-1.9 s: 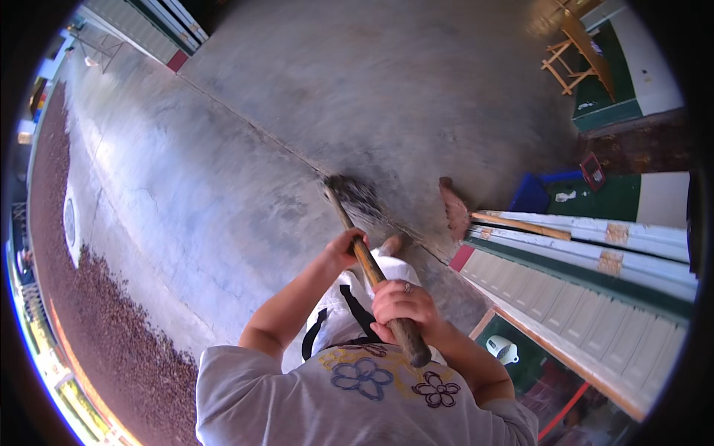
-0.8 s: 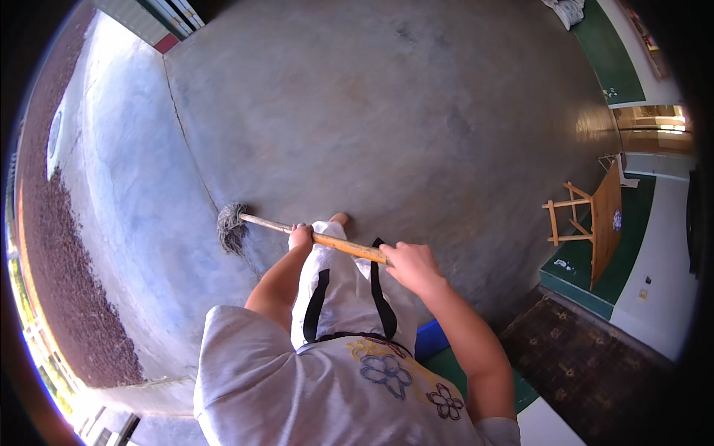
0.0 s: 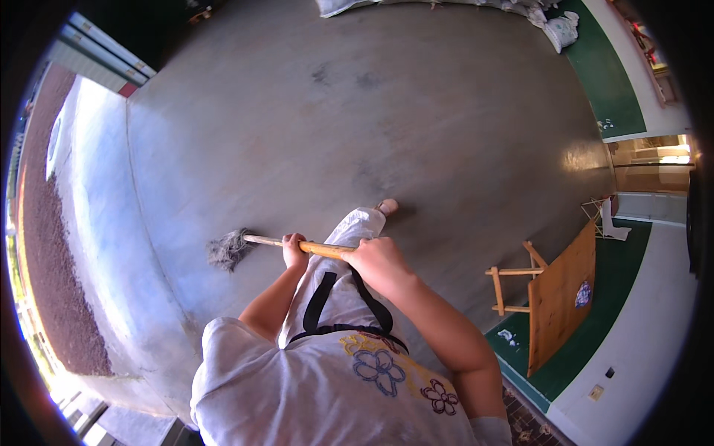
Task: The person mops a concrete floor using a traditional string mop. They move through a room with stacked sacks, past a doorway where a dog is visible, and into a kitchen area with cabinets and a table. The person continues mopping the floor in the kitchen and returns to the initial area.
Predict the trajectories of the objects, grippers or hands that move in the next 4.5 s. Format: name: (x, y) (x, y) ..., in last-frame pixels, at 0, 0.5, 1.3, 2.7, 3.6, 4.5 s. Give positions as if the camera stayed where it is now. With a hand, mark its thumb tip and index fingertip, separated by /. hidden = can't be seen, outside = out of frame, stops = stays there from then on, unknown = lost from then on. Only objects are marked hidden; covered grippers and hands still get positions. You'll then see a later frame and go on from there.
wooden-handled string mop: (274, 242) (464, 145) (554, 167) (583, 134) (617, 172) (596, 174)
left hand: (306, 244)/(302, 241) (471, 179)/(470, 175) (559, 211)/(558, 211) (573, 159)/(571, 155) (613, 198)/(613, 197) (593, 188)/(590, 187)
right hand: (355, 257)/(348, 254) (548, 210)/(542, 197) (606, 242)/(606, 229) (617, 154)/(614, 150) (639, 213)/(638, 207) (630, 187)/(626, 180)

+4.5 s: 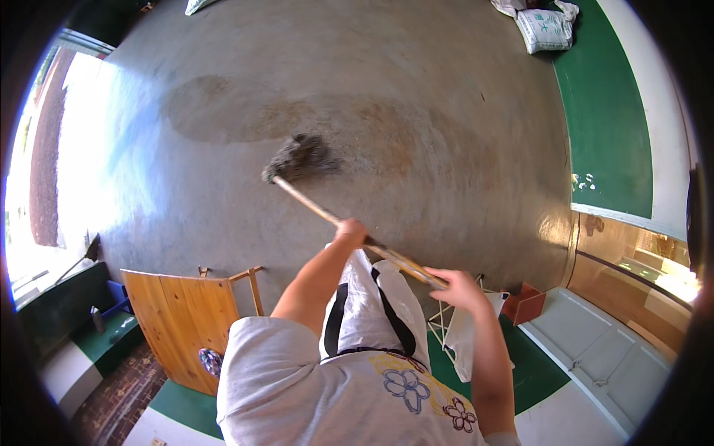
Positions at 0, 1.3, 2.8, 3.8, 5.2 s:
wooden-handled string mop: (318, 210) (554, 158) (597, 285) (627, 280) (649, 250)
brown mesh door curtain: (625, 281) (625, 281) (625, 281) (624, 332) (655, 304)
left hand: (363, 244)/(361, 239) (535, 190)/(538, 190) (580, 289)/(579, 290) (629, 324)/(629, 323) (644, 256)/(643, 256)
right hand: (436, 296)/(430, 269) (597, 238)/(595, 225) (595, 302)/(597, 304) (624, 275)/(621, 277) (648, 253)/(648, 256)

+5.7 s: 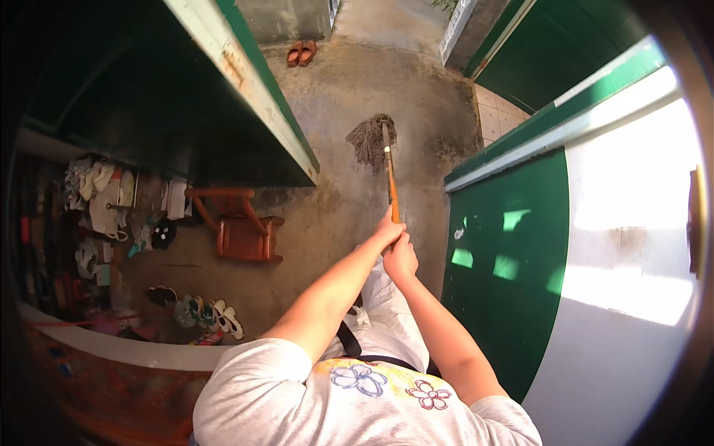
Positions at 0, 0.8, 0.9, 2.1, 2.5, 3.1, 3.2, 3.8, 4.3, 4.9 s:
wooden-handled string mop: (390, 178) (391, 9) (391, 5) outside outside outside outside outside outside outside
left hand: (404, 227)/(389, 206) (397, 29)/(388, 26) (397, 22)/(388, 19) outside outside outside outside outside outside outside
right hand: (389, 246)/(402, 238) (388, 25)/(395, 25) (388, 21)/(395, 21) outside outside outside outside outside outside outside

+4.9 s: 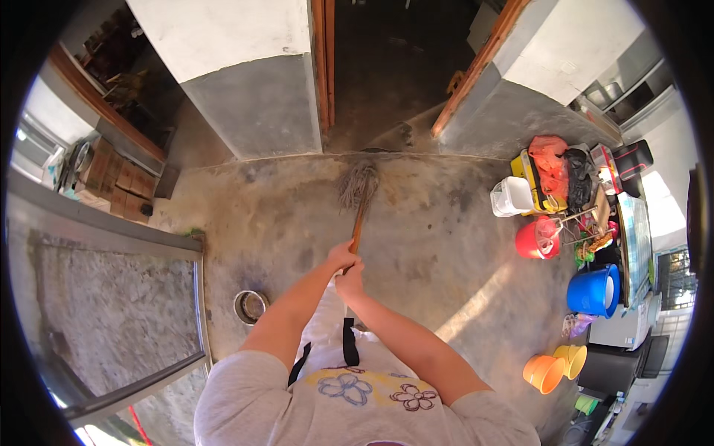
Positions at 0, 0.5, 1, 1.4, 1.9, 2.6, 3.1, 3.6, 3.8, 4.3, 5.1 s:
wooden-handled string mop: (360, 214) (376, 123) (397, 69) (401, 42) (420, 29) (425, 17) (429, 8) outside outside outside outside
left hand: (358, 261)/(351, 240) (379, 153)/(372, 143) (395, 86)/(387, 84) (396, 57)/(393, 55) (415, 38)/(416, 39) (422, 21)/(420, 22) (432, 15)/(428, 16) (442, 7)/(438, 8) (445, 5)/(440, 6) outside outside
right hand: (338, 273)/(350, 264) (361, 164)/(372, 158) (377, 89)/(387, 88) (382, 48)/(391, 52) (504, 40)/(514, 36) (489, 38)/(498, 41) (424, 10)/(426, 12) (437, 1)/(439, 3) outside/(443, 1) outside outside

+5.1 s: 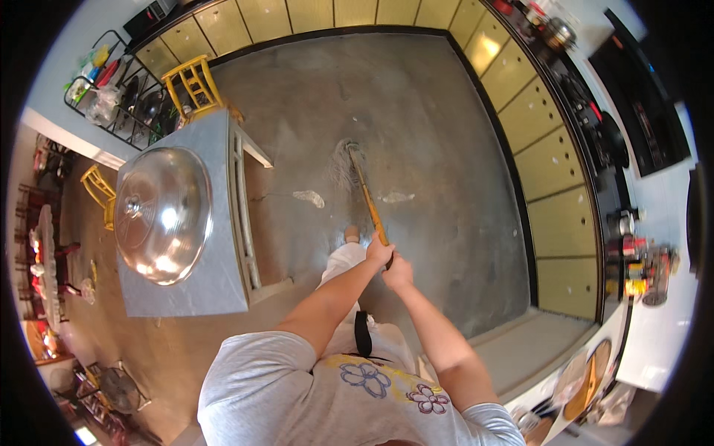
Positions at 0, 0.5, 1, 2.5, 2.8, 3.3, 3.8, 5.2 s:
wooden-handled string mop: (367, 198) (359, 92) (347, 39) (228, 17) (203, 26) (178, 36) (177, 39) outside
left hand: (392, 244)/(374, 230) (386, 118)/(368, 115) (379, 54)/(370, 61) (252, 13)/(251, 20) (226, 19)/(225, 26) (192, 32)/(191, 39) (190, 46)/(185, 46) (364, 10)/(364, 9)
right hand: (385, 269)/(392, 254) (382, 124)/(387, 118) (384, 50)/(380, 46) (252, 5)/(249, 5) (225, 10)/(223, 11) (191, 27)/(190, 27) (194, 26)/(195, 27) outside

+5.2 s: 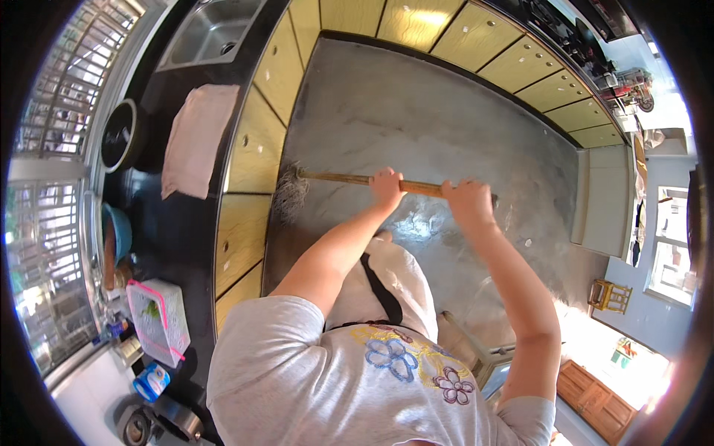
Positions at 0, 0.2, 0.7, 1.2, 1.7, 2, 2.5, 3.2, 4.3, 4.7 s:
wooden-handled string mop: (363, 180) (370, 168) (381, 123) (422, 49) (464, 56) (520, 93) (564, 163) (548, 140) (475, 124) (545, 187)
left hand: (404, 186)/(399, 183) (392, 182)/(390, 179) (389, 140)/(388, 139) (422, 74)/(420, 72) (461, 80)/(460, 81) (511, 113)/(510, 113) (552, 181)/(551, 182) (533, 172)/(535, 170) (466, 152)/(465, 152) (533, 210)/(532, 210)
right hand: (462, 200)/(451, 185) (457, 184)/(441, 171) (454, 112)/(444, 113) (483, 57)/(470, 51) (518, 98)/(508, 83) (559, 137)/(552, 125) (570, 202)/(575, 192) (571, 188)/(568, 179) (536, 181)/(525, 162) (567, 256)/(566, 238)

